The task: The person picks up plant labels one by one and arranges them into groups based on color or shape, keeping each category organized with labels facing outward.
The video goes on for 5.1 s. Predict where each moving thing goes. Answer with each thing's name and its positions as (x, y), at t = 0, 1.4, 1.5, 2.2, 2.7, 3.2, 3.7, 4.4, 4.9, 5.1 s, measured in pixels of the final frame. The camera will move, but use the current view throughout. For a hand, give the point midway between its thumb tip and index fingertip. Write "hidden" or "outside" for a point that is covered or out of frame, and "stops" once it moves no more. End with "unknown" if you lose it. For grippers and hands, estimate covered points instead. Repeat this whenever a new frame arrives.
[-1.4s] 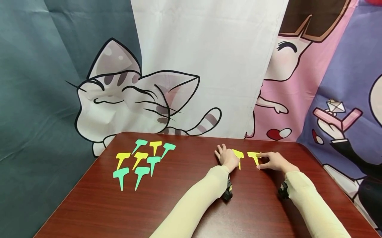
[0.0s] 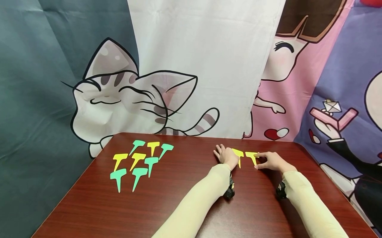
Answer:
left hand: (235, 158) (230, 157) (229, 155) (214, 150) (202, 147) (190, 145) (176, 143) (159, 147) (152, 149) (151, 150)

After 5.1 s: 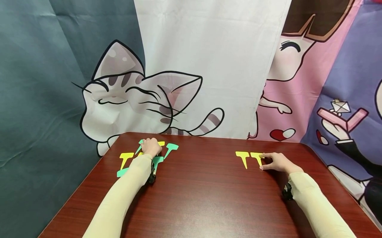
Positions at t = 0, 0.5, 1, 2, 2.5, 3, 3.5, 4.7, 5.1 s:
yellow T-shaped plant label: (161, 143) (161, 143) (162, 143) (162, 143) (161, 143) (162, 142) (163, 141) (179, 142) (188, 144)
left hand: (156, 150) (156, 149) (154, 145) (156, 145) (157, 147) (158, 147) (160, 146) (174, 147) (183, 150)

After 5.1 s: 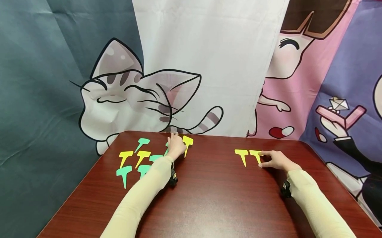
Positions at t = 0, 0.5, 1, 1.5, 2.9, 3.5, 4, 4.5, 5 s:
yellow T-shaped plant label: (187, 143) (199, 146) (210, 150) (218, 153) (228, 154) stops
left hand: (182, 148) (194, 151) (204, 153) (213, 154) (225, 156) (219, 155) (210, 147) (198, 146) (184, 144)

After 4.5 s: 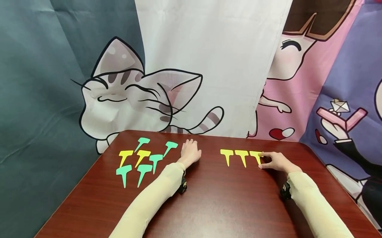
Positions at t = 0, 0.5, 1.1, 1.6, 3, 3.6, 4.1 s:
left hand: (198, 146) (185, 144) (169, 145) (157, 149) (136, 160) stops

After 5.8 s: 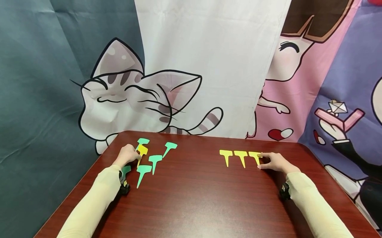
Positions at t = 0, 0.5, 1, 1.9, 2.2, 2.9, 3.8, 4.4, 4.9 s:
yellow T-shaped plant label: (141, 152) (142, 151) (149, 149) (164, 148) (168, 148) (183, 151) (199, 151) (208, 153) (211, 152)
left hand: (135, 158) (135, 158) (141, 156) (156, 157) (161, 156) (177, 157) (194, 153) (202, 155) (206, 156)

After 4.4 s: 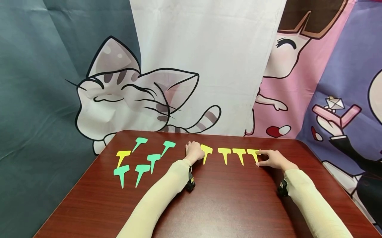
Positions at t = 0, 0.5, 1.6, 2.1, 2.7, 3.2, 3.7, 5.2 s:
left hand: (201, 154) (204, 154) (206, 153) (198, 150) (183, 146) (169, 145) (156, 147) (121, 157)

